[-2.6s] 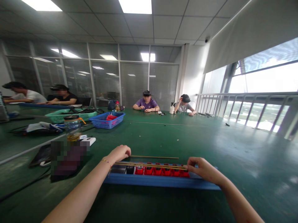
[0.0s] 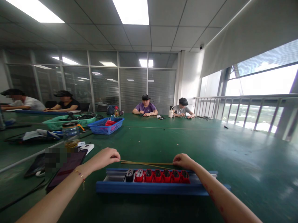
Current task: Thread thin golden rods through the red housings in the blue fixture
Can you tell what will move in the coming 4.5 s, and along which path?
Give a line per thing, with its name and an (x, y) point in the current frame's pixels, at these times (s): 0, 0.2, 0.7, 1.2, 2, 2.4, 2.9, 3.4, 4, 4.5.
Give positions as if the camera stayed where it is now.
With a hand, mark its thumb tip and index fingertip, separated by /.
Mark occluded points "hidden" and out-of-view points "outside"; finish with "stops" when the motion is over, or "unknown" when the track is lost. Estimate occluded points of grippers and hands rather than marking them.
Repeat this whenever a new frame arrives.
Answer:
thin golden rod: (149, 164) (149, 163) (151, 163) (153, 162) (155, 153) (153, 164) (154, 170) stops
thin golden rod: (149, 164) (148, 164) (150, 164) (152, 162) (154, 154) (154, 163) (154, 169) (155, 170) stops
thin golden rod: (149, 165) (148, 164) (150, 164) (152, 163) (154, 154) (154, 164) (154, 170) (155, 171) stops
left hand: (120, 159)/(120, 162) (125, 163)/(124, 165) (123, 163)/(128, 163) (128, 160)/(129, 161) (131, 153)/(132, 156) (129, 160)/(128, 164) (129, 167)/(126, 171) (129, 168)/(127, 171) stops
right hand: (173, 162)/(174, 164) (172, 165)/(173, 164) (177, 165)/(173, 165) (177, 167)/(175, 166) (181, 153)/(178, 151) (181, 160)/(180, 164) (181, 167)/(181, 169) (181, 168)/(182, 169) (183, 169)/(182, 172) (184, 167)/(181, 167)

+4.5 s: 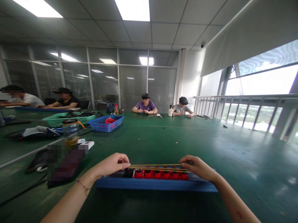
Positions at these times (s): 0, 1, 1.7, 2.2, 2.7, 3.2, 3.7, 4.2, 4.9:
thin golden rod: (155, 168) (158, 168) (160, 159) (154, 159) (154, 162) (152, 162) (152, 162) (153, 162) (155, 160)
thin golden rod: (155, 170) (155, 170) (155, 170) (155, 170) (155, 170) (158, 170) (154, 155) (153, 164) (154, 160)
left hand: (131, 165)/(129, 167) (129, 165)/(123, 171) (130, 154)/(128, 157) (129, 158)/(125, 159) (134, 161)/(133, 161) (129, 169)/(127, 171) (124, 152)/(123, 154) (130, 162)/(131, 162) (129, 160)/(132, 160)

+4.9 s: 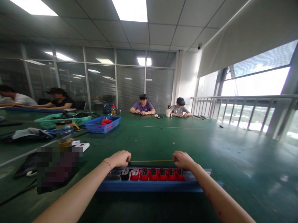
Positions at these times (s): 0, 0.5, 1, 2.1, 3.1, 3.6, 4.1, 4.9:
thin golden rod: (151, 161) (151, 158) (151, 166) (151, 168) (150, 158) (152, 161) (148, 161) (148, 161)
thin golden rod: (151, 161) (151, 159) (152, 167) (152, 170) (149, 168) (151, 165) (159, 159) (149, 162)
thin golden rod: (151, 162) (152, 159) (152, 168) (152, 171) (149, 171) (149, 171) (149, 171) (152, 171)
left hand: (125, 162)/(128, 162) (128, 160)/(130, 157) (127, 165)/(125, 167) (125, 166)/(123, 168) (126, 156)/(125, 158) (125, 161)/(127, 162) (126, 157)/(128, 157) (125, 171)/(126, 171)
right hand: (178, 162)/(175, 161) (180, 159)/(178, 158) (180, 165)/(177, 167) (178, 166)/(177, 171) (183, 163)/(184, 163) (185, 160)/(186, 166) (189, 152)/(188, 158) (173, 163)/(174, 162)

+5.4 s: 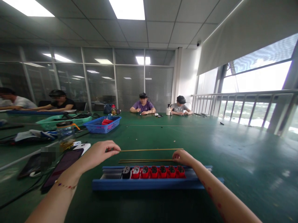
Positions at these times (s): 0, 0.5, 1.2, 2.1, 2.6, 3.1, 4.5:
thin golden rod: (148, 160) (149, 160) (150, 160) (152, 160) (152, 167) (151, 166) (150, 156)
thin golden rod: (147, 161) (149, 161) (150, 160) (153, 161) (152, 167) (152, 167) (149, 167)
thin golden rod: (151, 150) (149, 161) (150, 161) (153, 162) (153, 168) (152, 169) (150, 170)
left hand: (120, 152)/(121, 153) (127, 161)/(126, 162) (122, 161)/(127, 162) (127, 158)/(127, 161) (127, 165)/(125, 167) (127, 166)/(125, 168) (127, 154)/(127, 156)
right hand: (174, 160)/(173, 160) (173, 160)/(173, 160) (177, 162)/(173, 161) (181, 159)/(180, 160) (179, 165)/(179, 166) (179, 166)/(179, 167) (182, 166)/(184, 166)

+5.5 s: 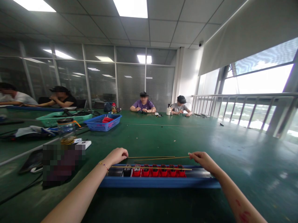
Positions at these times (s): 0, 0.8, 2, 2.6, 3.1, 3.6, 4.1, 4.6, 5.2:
thin golden rod: (151, 157) (149, 159) (149, 159) (149, 159) (150, 159) (152, 152) (154, 160) (153, 165) (154, 164)
thin golden rod: (161, 158) (149, 159) (148, 159) (149, 159) (150, 160) (152, 152) (154, 161) (153, 166) (154, 166)
thin golden rod: (151, 168) (151, 168) (149, 155) (149, 160) (150, 160) (152, 152) (154, 162) (153, 167) (154, 167)
left hand: (128, 157)/(128, 158) (130, 158)/(129, 159) (119, 152)/(118, 153) (125, 159)/(128, 157) (123, 159)/(128, 159) (129, 154)/(131, 154) (131, 158)/(130, 159) (128, 163)/(127, 165) (129, 163)/(130, 163)
right hand: (190, 154)/(191, 161) (172, 159)/(170, 159) (173, 159)/(171, 159) (172, 161)/(170, 160) (175, 162)/(171, 160) (177, 154)/(174, 153) (182, 165)/(178, 163) (180, 165)/(179, 166) (180, 165)/(178, 166)

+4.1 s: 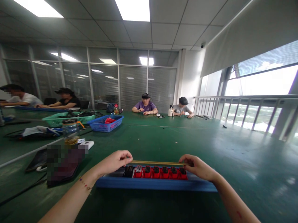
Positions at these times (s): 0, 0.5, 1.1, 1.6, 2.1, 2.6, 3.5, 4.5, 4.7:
thin golden rod: (156, 162) (155, 166) (156, 166) (153, 167) (154, 165) (150, 152) (152, 158) stops
thin golden rod: (156, 162) (155, 167) (156, 167) (153, 168) (154, 168) (155, 167) (160, 153) (151, 160) (151, 160)
thin golden rod: (156, 164) (155, 169) (156, 168) (153, 169) (154, 169) (154, 169) (154, 169) (153, 166) (150, 158)
left hand: (133, 159)/(133, 160) (131, 164)/(129, 166) (132, 164)/(132, 164) (126, 163)/(122, 168) (128, 161)/(127, 164) (123, 150)/(123, 151) (126, 152)/(127, 152) (119, 159)/(119, 162) (117, 152)/(117, 155)
right hand: (184, 168)/(181, 165) (182, 168)/(181, 168) (182, 167)/(180, 169) (182, 168)/(179, 168) (182, 167)/(180, 169) (188, 164)/(186, 161) (191, 152)/(191, 159) (174, 160)/(175, 160) (174, 161)/(175, 160)

